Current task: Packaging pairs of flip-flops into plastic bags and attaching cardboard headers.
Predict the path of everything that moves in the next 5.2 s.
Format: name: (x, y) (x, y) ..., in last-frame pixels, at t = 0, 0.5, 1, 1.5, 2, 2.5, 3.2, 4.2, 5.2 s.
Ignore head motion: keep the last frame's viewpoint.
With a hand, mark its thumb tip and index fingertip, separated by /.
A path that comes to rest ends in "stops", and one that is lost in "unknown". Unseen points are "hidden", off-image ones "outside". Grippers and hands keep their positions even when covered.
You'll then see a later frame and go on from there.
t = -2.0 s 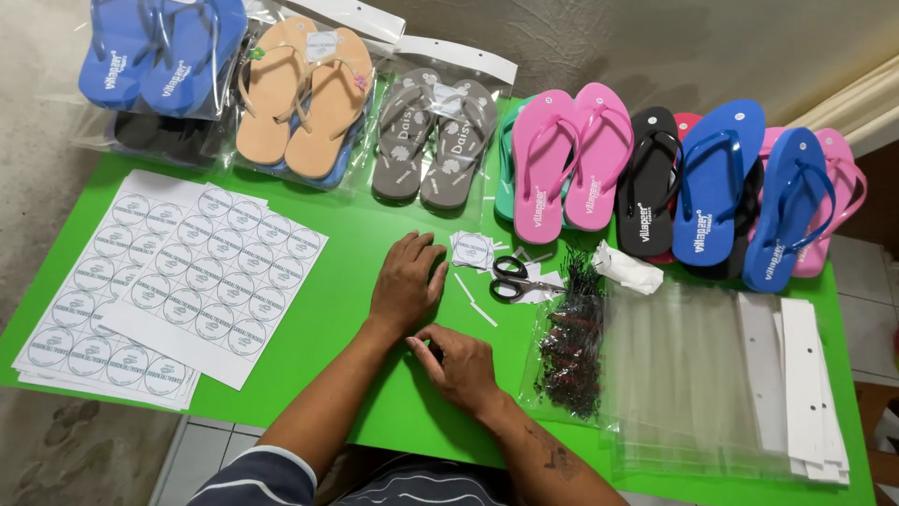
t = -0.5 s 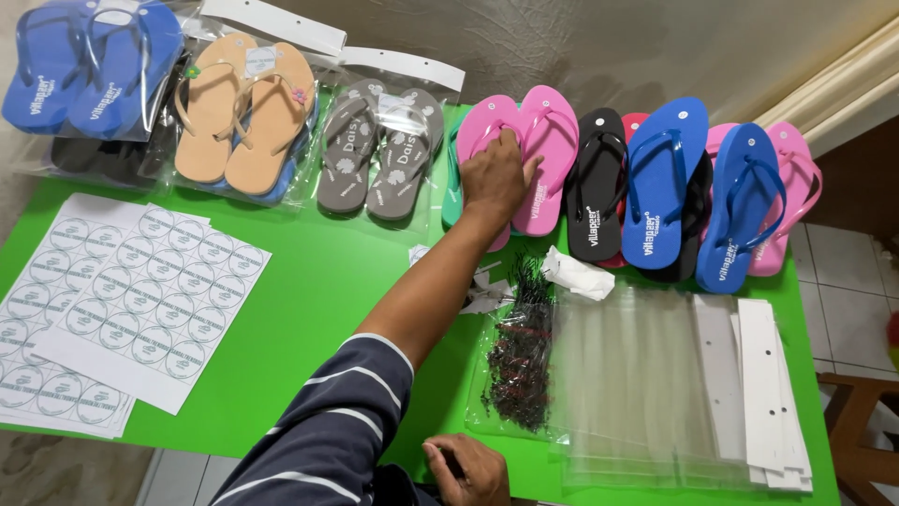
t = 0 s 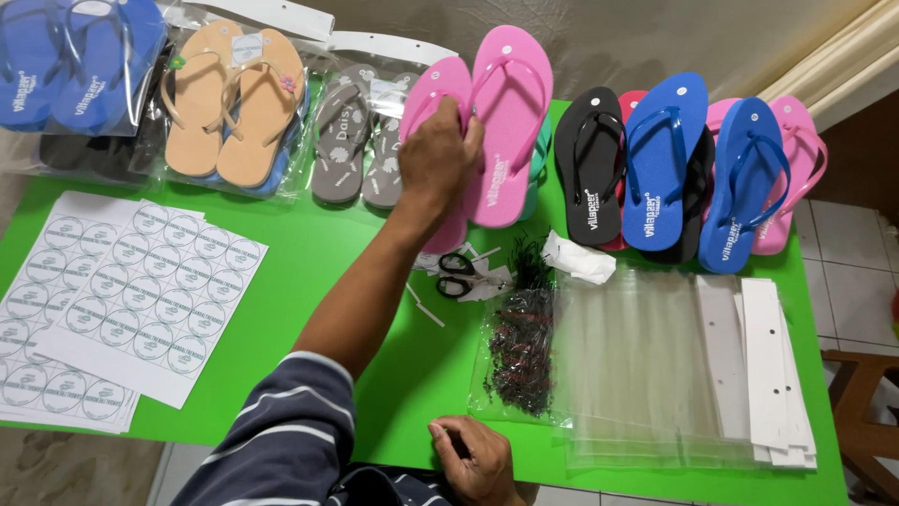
pink flip-flop (left foot): (433, 152) (282, 334) (270, 340) (302, 336) (266, 316) (310, 358) (301, 342) (281, 348) (296, 320)
pink flip-flop (right foot): (506, 126) (335, 297) (328, 294) (354, 308) (356, 309) (356, 309) (391, 292) (408, 292) (377, 303)
left hand: (471, 116)/(464, 130) (314, 298)/(308, 313) (295, 379)/(244, 350) (278, 266)/(250, 270) (223, 200)/(267, 237) (379, 277)/(387, 303) (288, 244)/(278, 250) (320, 267)/(297, 235) (320, 351)/(277, 310)
right hand: (434, 431)/(434, 428) (425, 420)/(427, 417) (349, 315)/(395, 293) (386, 294)/(404, 297) (394, 289)/(414, 288) (344, 331)/(364, 273) (422, 267)/(419, 260) (411, 280)/(370, 289) (378, 332)/(408, 293)

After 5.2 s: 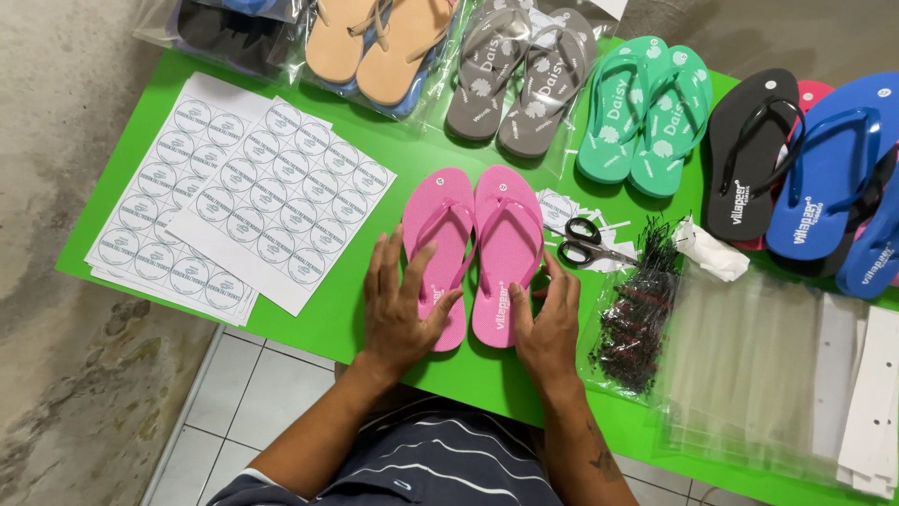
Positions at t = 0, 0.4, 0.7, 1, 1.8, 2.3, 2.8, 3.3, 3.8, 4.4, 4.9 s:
left hand: (462, 292)/(430, 243) (471, 280)/(458, 247) (486, 264)/(468, 225) (479, 259)/(471, 226) (467, 336)/(439, 282) (467, 332)/(438, 279) (546, 380)/(545, 342) (647, 345)/(646, 301) (657, 339)/(660, 289) (668, 326)/(661, 267) (669, 328)/(666, 274)
right hand: (516, 285)/(550, 252) (512, 288)/(523, 260) (490, 271)/(496, 237) (491, 276)/(488, 241) (509, 340)/(525, 304) (476, 354)/(514, 306) (586, 351)/(593, 325) (638, 273)/(653, 254) (648, 254)/(648, 254) (671, 257)/(671, 257) (691, 251)/(690, 254)

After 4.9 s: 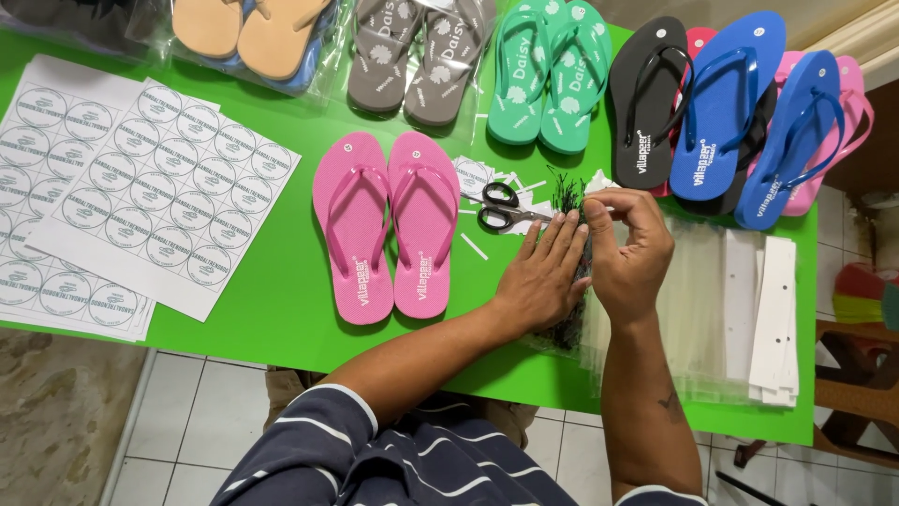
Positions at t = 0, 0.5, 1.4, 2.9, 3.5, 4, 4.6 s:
black twist tie: (583, 201) (644, 220) (606, 253) (437, 353) (430, 219) (395, 214) (408, 204)
left hand: (591, 280)/(583, 228) (592, 281)/(589, 230) (590, 290)/(604, 268) (438, 359)/(428, 353) (374, 210)/(364, 192) (383, 212)/(373, 211) (401, 191)/(395, 193)
right hand: (590, 198)/(591, 201) (674, 207)/(668, 206) (668, 230)/(657, 231) (443, 365)/(441, 354) (431, 223)/(431, 219) (406, 221)/(403, 216) (415, 210)/(423, 215)

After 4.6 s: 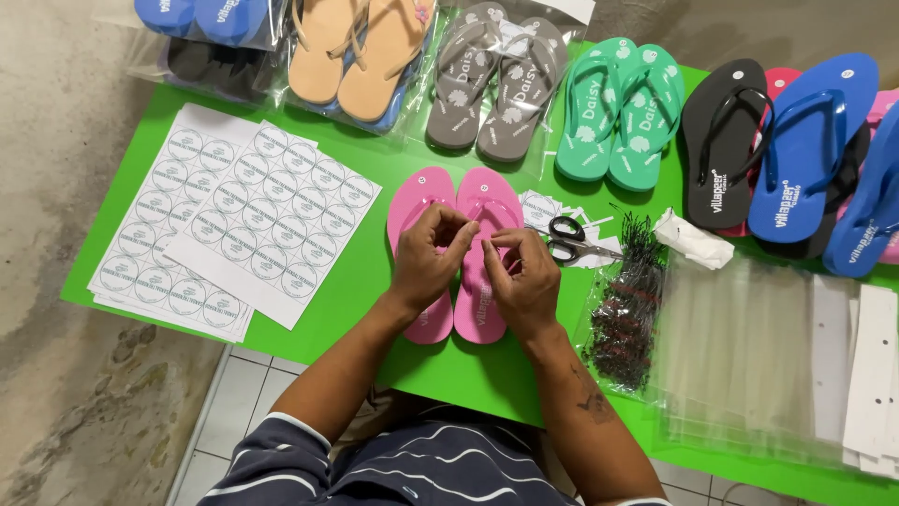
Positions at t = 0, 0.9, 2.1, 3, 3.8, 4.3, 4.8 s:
right hand: (487, 241)/(494, 245) (485, 229)/(493, 211) (482, 231)/(483, 229) (474, 236)/(477, 235) stops

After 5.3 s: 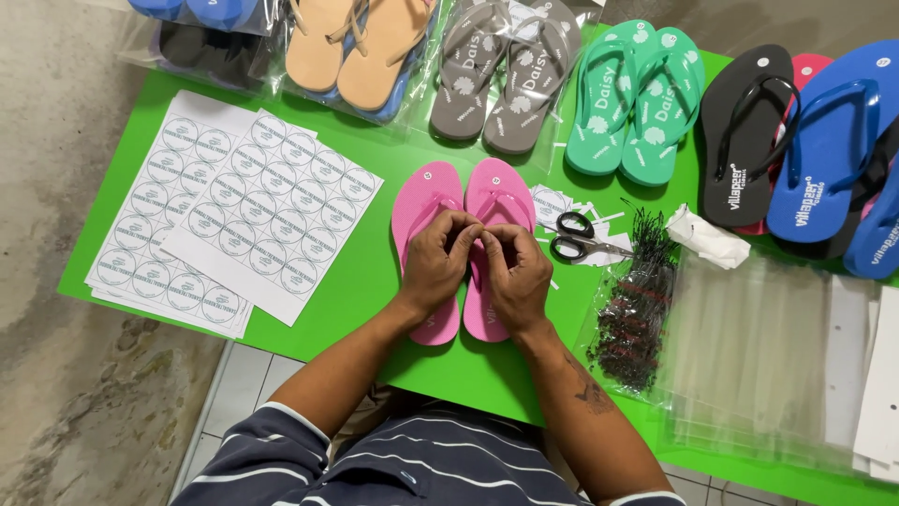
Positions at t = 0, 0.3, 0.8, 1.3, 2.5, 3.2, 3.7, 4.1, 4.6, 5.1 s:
pink flip-flop (left foot): (428, 252) (428, 252) (428, 252) (422, 251) (477, 125) (471, 122) stops
pink flip-flop (right foot): (496, 249) (496, 249) (496, 249) (494, 250) (543, 136) (534, 135) stops
black twist tie: (482, 229) (482, 229) (474, 227) hidden hidden (520, 109) stops
clear plastic bag with white header: (787, 354) (787, 354) (787, 354) (787, 354) (787, 354) (787, 354) (766, 347) (730, 355) (607, 347) (617, 335)
left hand: (477, 225)/(479, 228) (477, 224)/(479, 226) (466, 223)/(473, 213) (474, 233)/(448, 193) (555, 152)/(551, 111) (656, 368)/(654, 339) (752, 340)/(693, 316) (679, 358)/(673, 320) (538, 349)/(537, 321) (495, 324)/(486, 327)
right hand: (484, 232)/(485, 234) (485, 233)/(486, 234) (483, 236)/(487, 233) (598, 365)/(600, 358) (625, 404)/(628, 398) (675, 377)/(701, 369) (736, 390)/(723, 390) (713, 350)/(700, 312) (696, 363)/(766, 355) (714, 358)/(724, 358)

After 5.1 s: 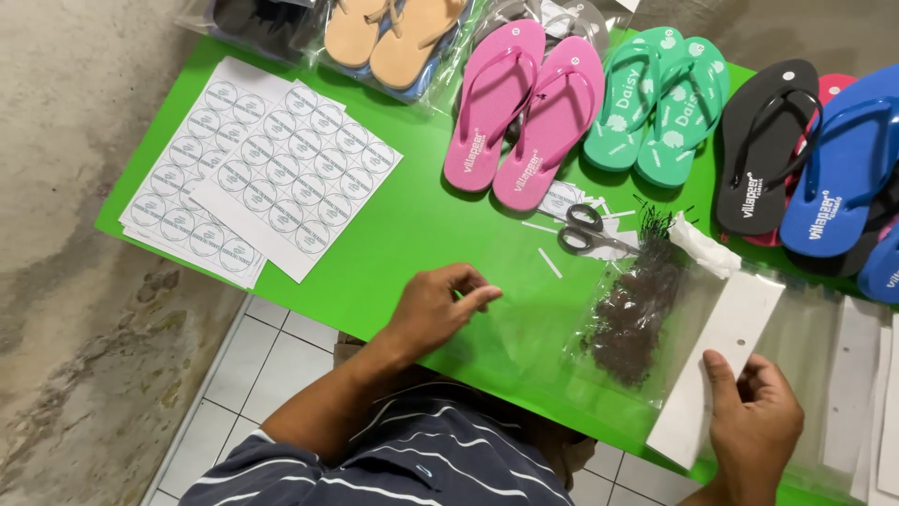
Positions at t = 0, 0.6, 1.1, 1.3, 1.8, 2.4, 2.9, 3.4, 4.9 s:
pink flip-flop (left foot): (492, 107) (492, 107) (492, 107) (492, 107) (492, 107) (492, 107) (492, 107) (492, 107) (513, 72)
pink flip-flop (right foot): (552, 124) (552, 124) (552, 124) (552, 124) (552, 124) (552, 124) (552, 124) (552, 124) (588, 75)
clear plastic bag with white header: (618, 330) (413, 237) (415, 243) (413, 246) (407, 241) (399, 241) (413, 235) (410, 241) (410, 256)
left hand: (496, 294)/(487, 298) (289, 194)/(280, 201) (509, 238)/(494, 190) (512, 242)/(502, 185) (482, 230)/(493, 173) (478, 225)/(493, 170) (497, 236)/(518, 194) (506, 243)/(530, 202) (504, 142)/(494, 136)
right hand: (712, 355)/(723, 358) (505, 258)/(501, 272) (501, 260)/(500, 275) (500, 261)/(497, 275) (501, 247)/(515, 221) (507, 248)/(510, 200) (518, 226)/(524, 223) (525, 221)/(514, 199) (564, 150)/(564, 146)

